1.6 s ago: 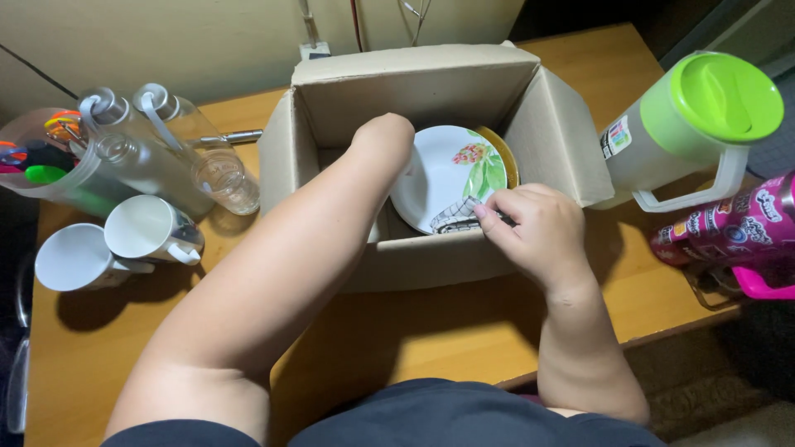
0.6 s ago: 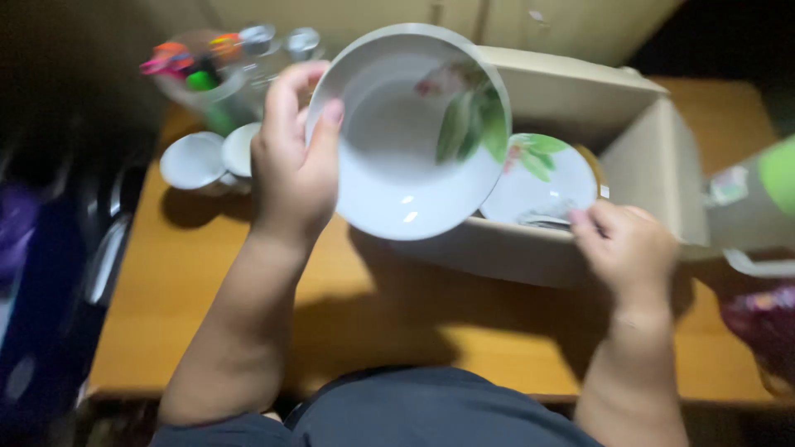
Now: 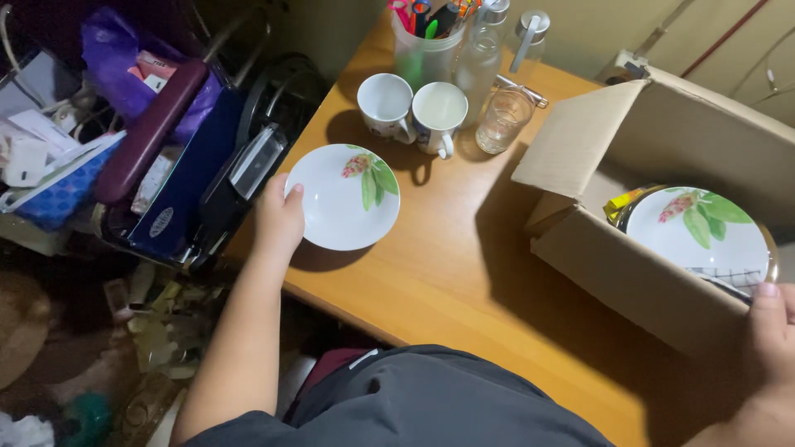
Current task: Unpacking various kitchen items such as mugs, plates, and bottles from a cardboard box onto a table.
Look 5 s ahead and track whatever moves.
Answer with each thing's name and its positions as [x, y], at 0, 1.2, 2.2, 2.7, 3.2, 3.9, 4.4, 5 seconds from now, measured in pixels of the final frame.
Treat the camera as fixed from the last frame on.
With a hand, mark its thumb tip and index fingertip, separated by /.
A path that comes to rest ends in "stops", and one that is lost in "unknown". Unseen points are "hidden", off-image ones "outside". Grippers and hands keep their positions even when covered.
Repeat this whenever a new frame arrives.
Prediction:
white floral bowl: [342, 196] [341, 222] [341, 222] [341, 222] hidden hidden hidden hidden
white floral bowl: [697, 240] [697, 240] outside [363, 172] [340, 203] [342, 216] [327, 213] [327, 213]
checkered cloth: [728, 281] [705, 297] [715, 302] [720, 293] [723, 287] [698, 290] [691, 297] [702, 306]
left hand: [300, 186]/[293, 174] [692, 259]/[685, 223] [782, 159]/outside [311, 149]/[294, 130] [295, 185]/[288, 169] [319, 189]/[302, 157] [663, 238]/[656, 229] [626, 235]/[616, 218]
right hand: [770, 304]/[747, 316] [747, 310]/[746, 329] [762, 315]/[755, 331] unknown

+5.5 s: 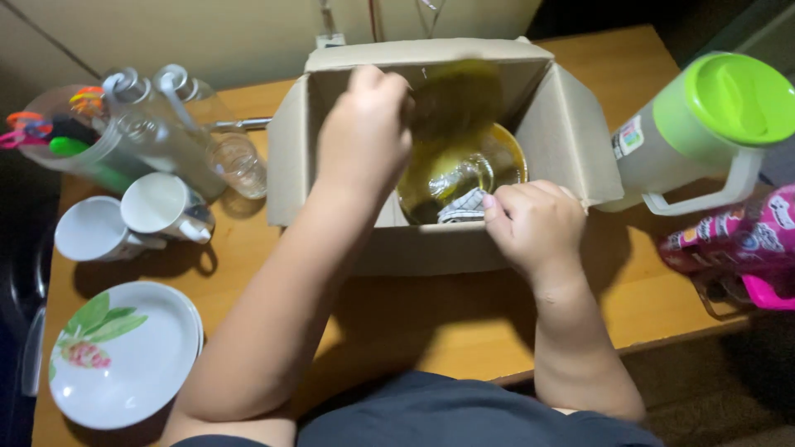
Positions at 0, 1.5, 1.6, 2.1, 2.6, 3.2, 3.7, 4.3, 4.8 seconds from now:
amber scalloped glass plate: [452, 109] [280, 286] [273, 293] [294, 335] stops
clear scalloped glass plate: [462, 178] [462, 178] [462, 178] [462, 178] [461, 170] [428, 67] [223, 301] [278, 283] [282, 283]
checkered cloth: [463, 209] [473, 177] [470, 183] [464, 201] [465, 202] [460, 199] [469, 182] stops
left hand: [395, 111]/[396, 103] [225, 267]/[222, 254] [227, 263]/[222, 250] [425, 143]/[414, 127] [430, 173]/[408, 156] [339, 81]/[323, 70] [144, 276]/[128, 263] [228, 258]/[218, 255] [231, 264]/[216, 263]
right hand: [484, 199]/[497, 209] [473, 189]/[516, 199] [469, 193]/[513, 203] [459, 205]/[501, 213] [459, 208]/[504, 218] [458, 203]/[498, 209] [477, 191]/[515, 204] stops

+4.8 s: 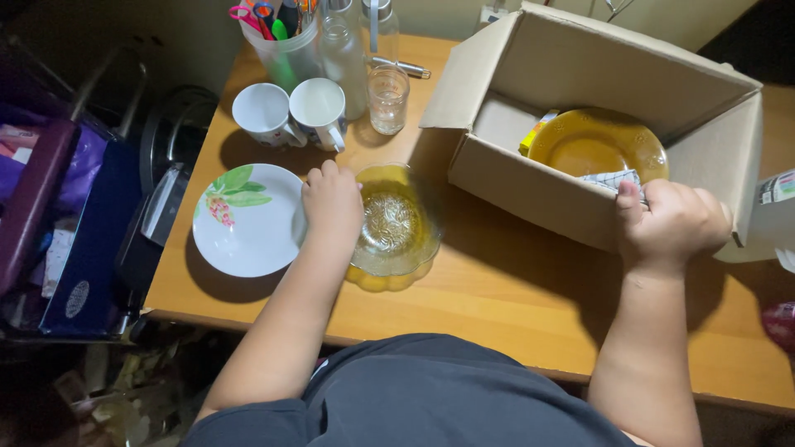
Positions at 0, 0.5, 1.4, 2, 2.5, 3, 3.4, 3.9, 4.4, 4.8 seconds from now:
clear scalloped glass plate: [391, 220] [390, 245] stops
brown ceramic plate with flower rim: [595, 151] [595, 151] [597, 180] [712, 64] [234, 215] [249, 224] [249, 226] [284, 239] stops
brown ceramic plate with scroll rim: hidden hidden hidden [600, 165] [600, 165] [600, 165] [600, 165] [600, 165] [603, 193] [648, 175]
checkered cloth: [611, 181] [610, 198] [616, 203] [607, 190] [616, 185] [625, 183] [624, 181] [616, 207] [629, 218] [628, 220]
left hand: [358, 187]/[346, 182] [561, 141]/[547, 130] [558, 140]/[561, 135] [604, 45]/[630, 12] [153, 227]/[124, 196] [185, 227]/[168, 205] [190, 231]/[170, 214] [489, 168]/[488, 154] [568, 173]/[562, 147] [658, 131]/[657, 120]
right hand: [624, 191]/[648, 217] [620, 198]/[644, 221] [623, 201]/[645, 228] [629, 196]/[640, 220] [636, 204]/[653, 222] [645, 204]/[660, 220] [648, 203]/[661, 220] [628, 209]/[651, 231] [642, 217]/[660, 246] [638, 216]/[659, 246]

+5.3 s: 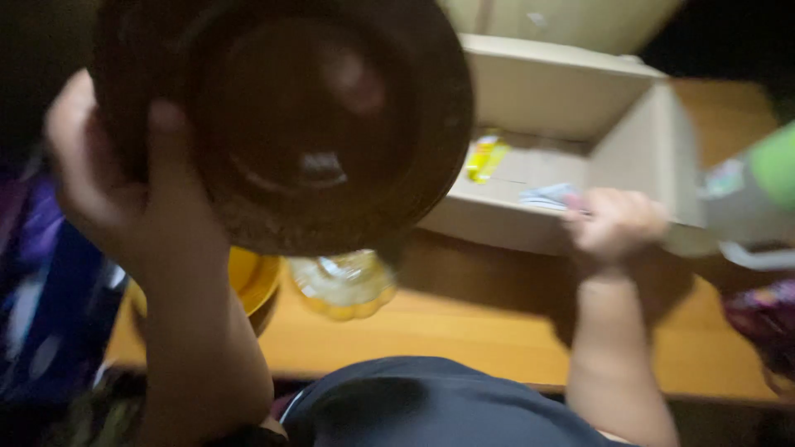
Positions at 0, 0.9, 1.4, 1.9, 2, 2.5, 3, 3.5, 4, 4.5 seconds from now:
brown ceramic plate with scroll rim: [283, 106] [213, 250] [213, 256] stops
checkered cloth: [550, 196] [561, 185] [565, 174] [593, 282] [516, 303] [537, 217] [581, 292] [611, 300] stops
open cardboard box: [547, 143] [547, 143] [547, 143] [533, 163] [535, 159] [556, 108] [563, 102] [563, 102] [563, 102] [579, 98]
pitcher with green lid: [750, 199] [750, 199] [750, 199] [750, 199] [750, 199] [750, 199] [750, 199] [760, 199] [786, 199] outside
left hand: [175, 102]/[128, 73] [146, 252]/[129, 241] [153, 254]/[113, 239] [356, 312]/[361, 287] [357, 310]/[363, 290] [355, 311]/[363, 290] [428, 300]/[437, 278] [497, 289]/[515, 275] [499, 210]/[496, 166] [532, 179]/[526, 130]
right hand: [568, 200]/[590, 216] [590, 189]/[603, 196] [589, 174]/[590, 184] [568, 245]/[596, 208] [530, 251]/[568, 207] [542, 178]/[583, 148] [591, 241]/[608, 234] [768, 148]/outside outside outside

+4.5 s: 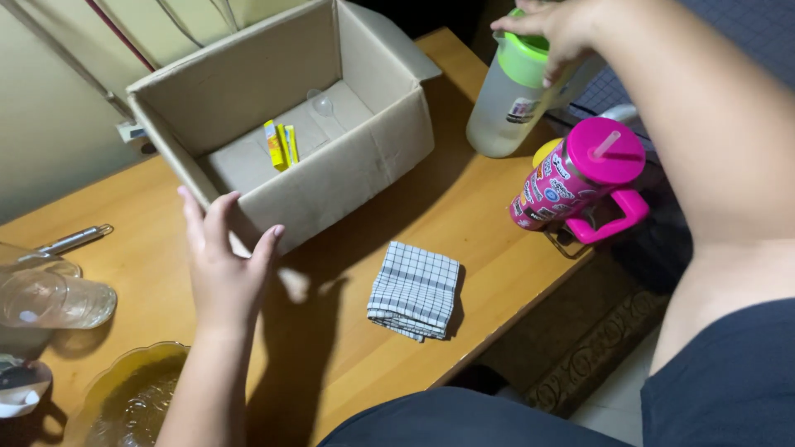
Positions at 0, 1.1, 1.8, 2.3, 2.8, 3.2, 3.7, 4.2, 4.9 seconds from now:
amber scalloped glass plate: [130, 397] [130, 397] [170, 445] [229, 387] [309, 269] [217, 331] [135, 418] [119, 431] [240, 203]
clear scalloped glass plate: [139, 410] [139, 410] [167, 425] [231, 368] [311, 256] [221, 310] [149, 374] [233, 296] [349, 278]
checkered cloth: [414, 291] [389, 319] [369, 377] stops
open cardboard box: [286, 124] [376, 102] stops
pitcher with green lid: [519, 89] [484, 130] stops
left hand: [282, 231]/[237, 195] [338, 325]/[341, 299] outside outside outside outside outside [161, 441]/[130, 424] [253, 253]/[254, 242]
right hand: [550, 87]/[494, 26] [471, 341]/[421, 285] [230, 364]/[250, 334] [281, 311]/[290, 294] [355, 235]/[371, 225] [272, 276]/[273, 251] [210, 319]/[215, 295] [306, 264]/[300, 253] [411, 259]/[409, 246]

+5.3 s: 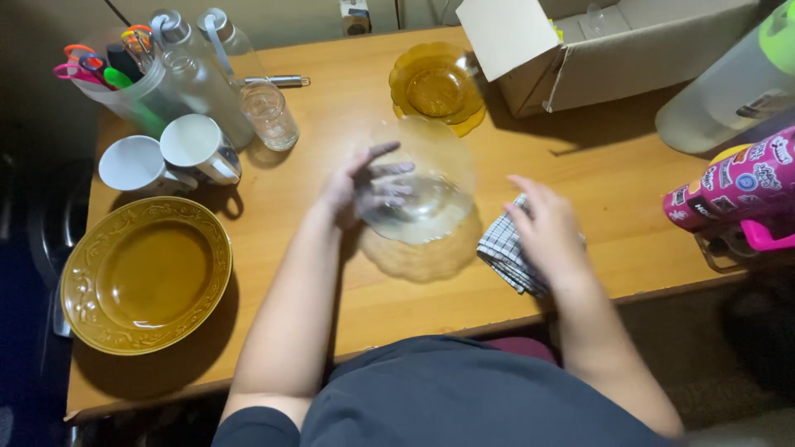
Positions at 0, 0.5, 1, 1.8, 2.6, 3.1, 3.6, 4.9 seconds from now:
amber scalloped glass plate: [436, 86] [436, 86] [439, 104] [596, 173] stops
clear scalloped glass plate: [414, 180] [372, 173] [366, 160] [364, 156] [365, 141] [372, 132] [371, 130] [364, 131]
checkered cloth: [512, 250] [472, 249] [461, 253] [459, 249] [401, 116] [397, 116] [374, 152] [384, 133]
left hand: [367, 145]/[399, 145] [328, 132]/[366, 135] [314, 125]/[353, 128] [314, 123]/[350, 124] [315, 125]/[338, 114] [321, 116]/[356, 111] [314, 123]/[345, 117] [308, 119]/[335, 112]
right hand: [510, 211]/[521, 185] [492, 231]/[500, 228] [438, 163]/[438, 143] [479, 224]/[500, 197] [418, 135]/[427, 91] [387, 158]/[366, 115] [381, 187]/[349, 157] [359, 164]/[353, 125]

